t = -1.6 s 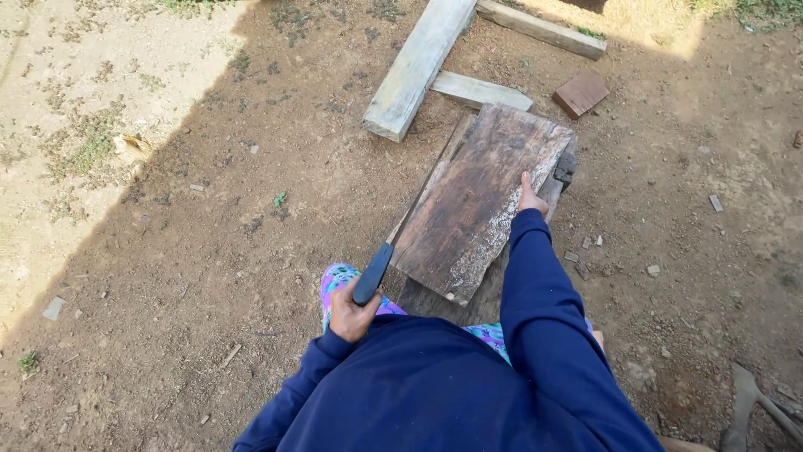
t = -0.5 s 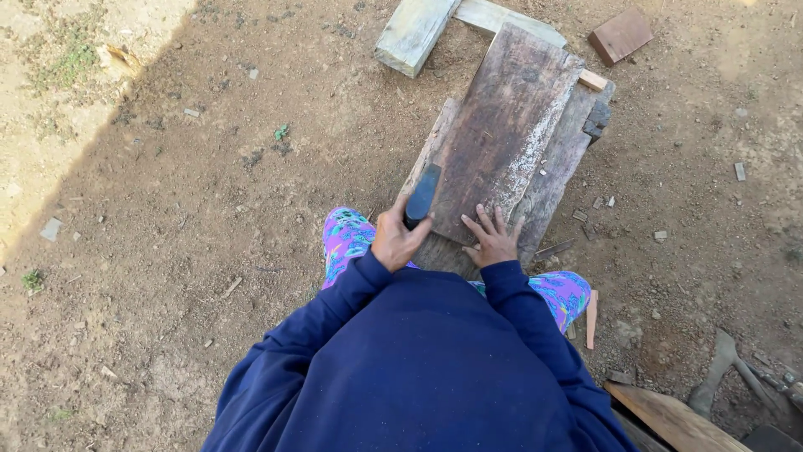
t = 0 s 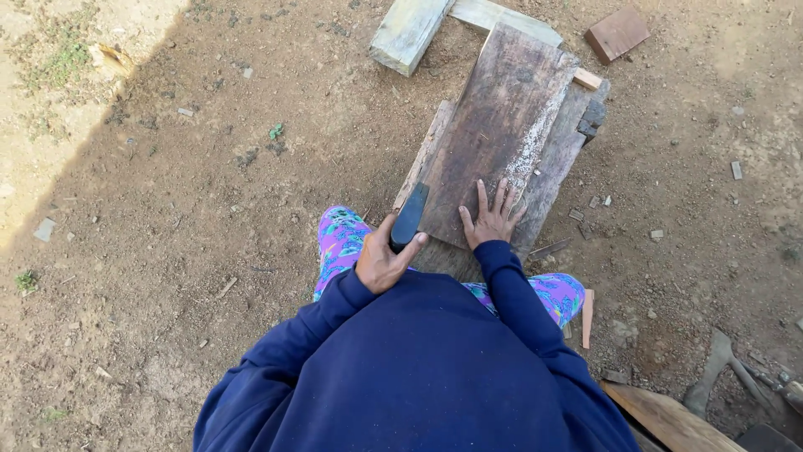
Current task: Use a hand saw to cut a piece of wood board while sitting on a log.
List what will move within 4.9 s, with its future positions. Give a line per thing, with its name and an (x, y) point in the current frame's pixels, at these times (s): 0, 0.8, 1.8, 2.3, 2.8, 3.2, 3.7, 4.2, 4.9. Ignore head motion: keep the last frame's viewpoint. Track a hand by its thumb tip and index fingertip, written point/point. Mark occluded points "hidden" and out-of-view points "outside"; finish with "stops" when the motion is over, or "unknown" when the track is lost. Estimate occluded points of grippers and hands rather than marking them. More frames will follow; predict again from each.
hand saw with blue handle: (419, 191) (435, 141) (440, 178) (421, 172) (413, 174) (399, 199) (391, 223) (391, 232) (436, 156)
weathered brown board with white patches: (498, 136) (498, 129) (506, 121) (501, 117) (503, 115) (492, 144) (481, 155) (482, 151) (491, 146)
left hand: (423, 237)/(408, 228) (431, 183)/(426, 171) (429, 228)/(423, 212) (409, 225)/(407, 216) (404, 222)/(402, 214) (388, 250)/(383, 246) (380, 276)/(377, 269) (381, 289)/(377, 282) (429, 198)/(423, 186)
right hand: (460, 208)/(481, 180) (463, 198)/(485, 172) (465, 192)/(488, 166) (465, 181)/(488, 157) (470, 179)/(492, 154) (461, 213)/(483, 185) (454, 222)/(475, 198) (451, 209)/(476, 185) (460, 208)/(479, 183)

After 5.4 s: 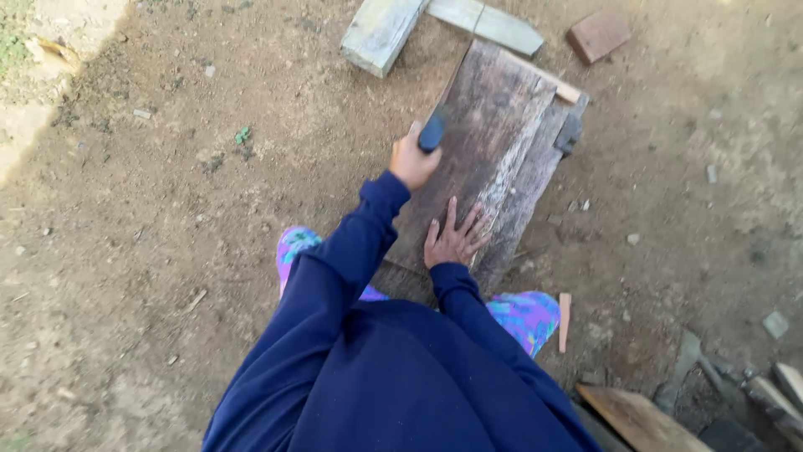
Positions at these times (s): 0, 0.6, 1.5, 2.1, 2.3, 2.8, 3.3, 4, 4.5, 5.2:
hand saw with blue handle: (438, 114) (411, 150) (376, 217) (421, 123) (391, 183) (426, 114) (403, 165) (408, 130) (408, 130) (375, 227)
left hand: (434, 150)/(428, 140) (406, 196)/(400, 191) (376, 286)/(371, 279) (415, 168)/(410, 163) (387, 227)/(384, 220) (419, 156)/(414, 153) (396, 207)/(391, 202) (398, 180)/(393, 181) (403, 164)/(399, 172) (371, 269)/(370, 262)

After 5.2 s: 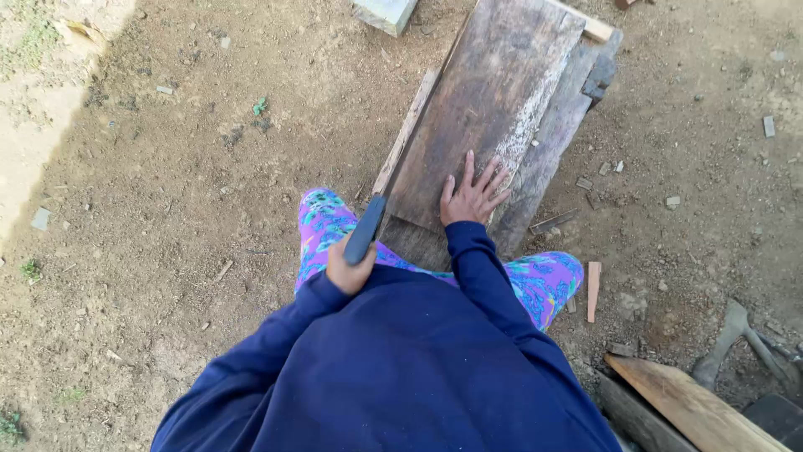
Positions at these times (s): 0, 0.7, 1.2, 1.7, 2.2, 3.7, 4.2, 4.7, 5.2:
hand saw with blue handle: (379, 197) (383, 189) (386, 166) (420, 97) (395, 169) (402, 164) (448, 57) (398, 166) (398, 187)
left hand: (377, 240)/(375, 233) (382, 226)/(380, 214) (379, 219)/(375, 217) (413, 147)/(409, 141) (392, 203)/(388, 195) (400, 205)/(397, 198) (444, 96)/(431, 95) (395, 216)/(393, 208) (395, 237)/(392, 232)

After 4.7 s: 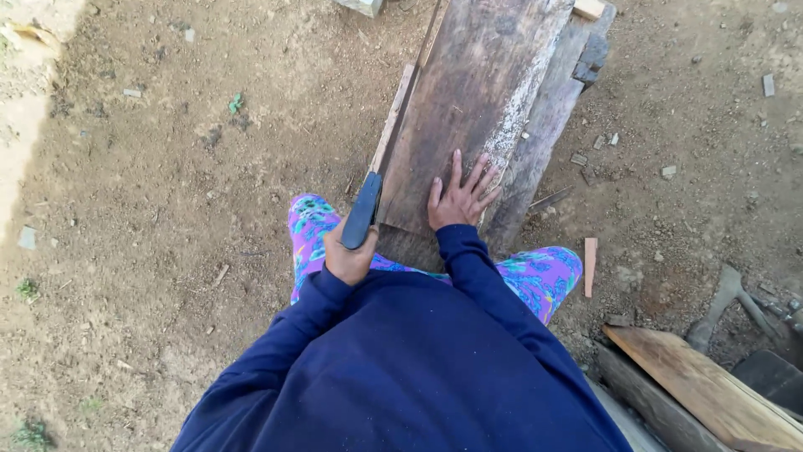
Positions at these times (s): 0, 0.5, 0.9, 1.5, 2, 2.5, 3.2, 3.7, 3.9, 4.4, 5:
hand saw with blue handle: (375, 176) (376, 201) (424, 33) (409, 113) (385, 151) (421, 56) (424, 45) (385, 163) (422, 54) (409, 49) (391, 152)
left hand: (375, 229)/(372, 220) (375, 254)/(372, 248) (424, 70)/(416, 73) (407, 167)/(398, 159) (382, 200)/(376, 189) (418, 103)/(412, 98) (430, 82)/(420, 74) (385, 212)/(382, 204) (422, 99)/(417, 97) (408, 107)/(403, 104) (383, 195)/(379, 198)

